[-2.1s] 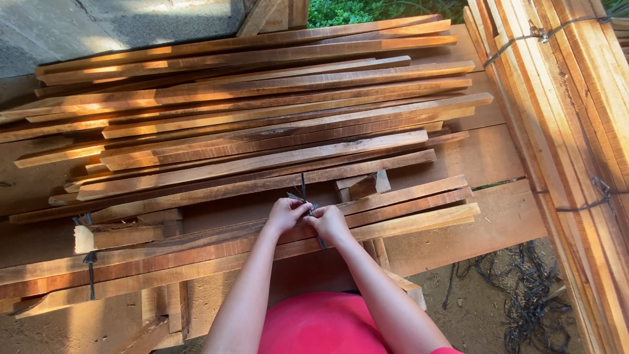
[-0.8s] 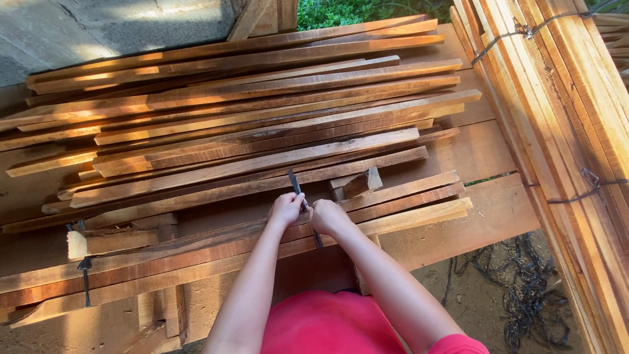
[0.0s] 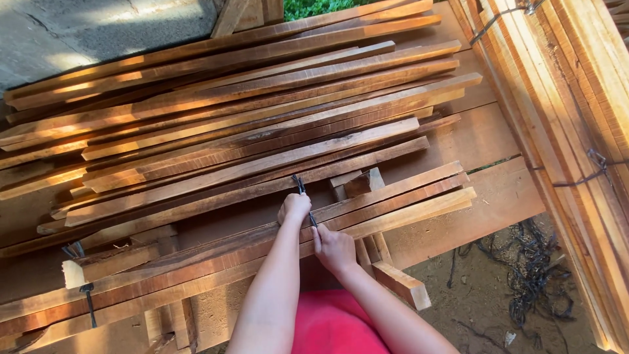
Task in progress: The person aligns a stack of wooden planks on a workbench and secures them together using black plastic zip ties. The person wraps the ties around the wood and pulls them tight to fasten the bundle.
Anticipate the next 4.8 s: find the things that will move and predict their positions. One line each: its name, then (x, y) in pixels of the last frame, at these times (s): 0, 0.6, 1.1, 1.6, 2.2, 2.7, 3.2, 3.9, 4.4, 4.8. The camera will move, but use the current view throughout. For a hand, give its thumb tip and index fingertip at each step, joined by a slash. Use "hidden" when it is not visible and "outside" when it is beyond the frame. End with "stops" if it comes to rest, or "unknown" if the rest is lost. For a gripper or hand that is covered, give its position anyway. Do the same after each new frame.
left hand: (301, 196)/(307, 202) (305, 197)/(310, 199) (304, 192)/(311, 200) (313, 211)/(310, 210) (303, 187)/(308, 193) (297, 190)/(303, 193) (301, 193)/(306, 195) (312, 212)/(311, 208) (309, 205)/(308, 208) (303, 202)/(308, 206)
right hand: (315, 231)/(323, 240) (318, 207)/(313, 226) (309, 227)/(311, 238) (308, 230)/(311, 238) (308, 227)/(310, 236) (314, 208)/(311, 227) (306, 228)/(308, 236) (305, 232)/(309, 237) (304, 235)/(310, 239) (308, 232)/(310, 240)

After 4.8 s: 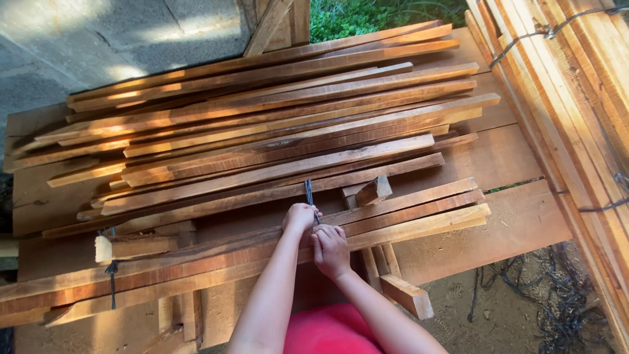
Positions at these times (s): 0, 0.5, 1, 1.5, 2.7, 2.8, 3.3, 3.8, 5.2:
left hand: (313, 208)/(318, 213) (315, 210)/(321, 212) (313, 202)/(312, 207) (311, 210)/(322, 200) (316, 213)/(316, 210) stops
right hand: (312, 234)/(314, 243) (327, 218)/(319, 232) (322, 214)/(314, 213) (314, 208)/(316, 215) (315, 214)/(313, 208) (317, 212)/(311, 209) (322, 211)/(319, 212) (323, 214)/(323, 217) (322, 218)/(318, 210)

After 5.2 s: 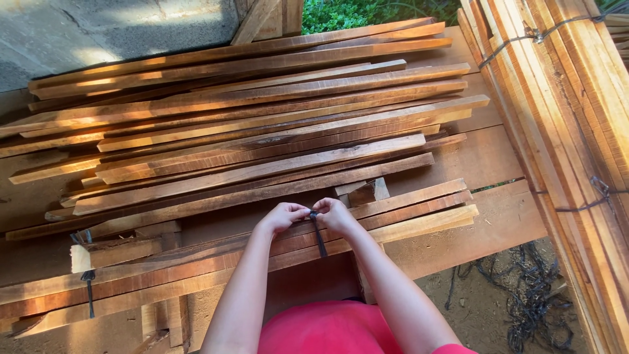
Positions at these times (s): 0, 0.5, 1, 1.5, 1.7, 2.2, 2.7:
black plastic tie strap: (314, 220) (315, 224) (315, 226) (316, 219) (316, 220) (322, 246) (322, 246)
left hand: (309, 213)/(309, 212) (305, 214)/(309, 212) (306, 215)/(311, 215) (308, 207)/(308, 209) (306, 208)/(307, 210) (288, 233)/(277, 224) (287, 235)/(279, 227)
right hand: (317, 219)/(313, 211) (315, 220)/(310, 215) (316, 217)/(309, 216) (318, 227)/(313, 229) (318, 230)/(315, 229) (306, 209)/(312, 210) (308, 211)/(314, 212)

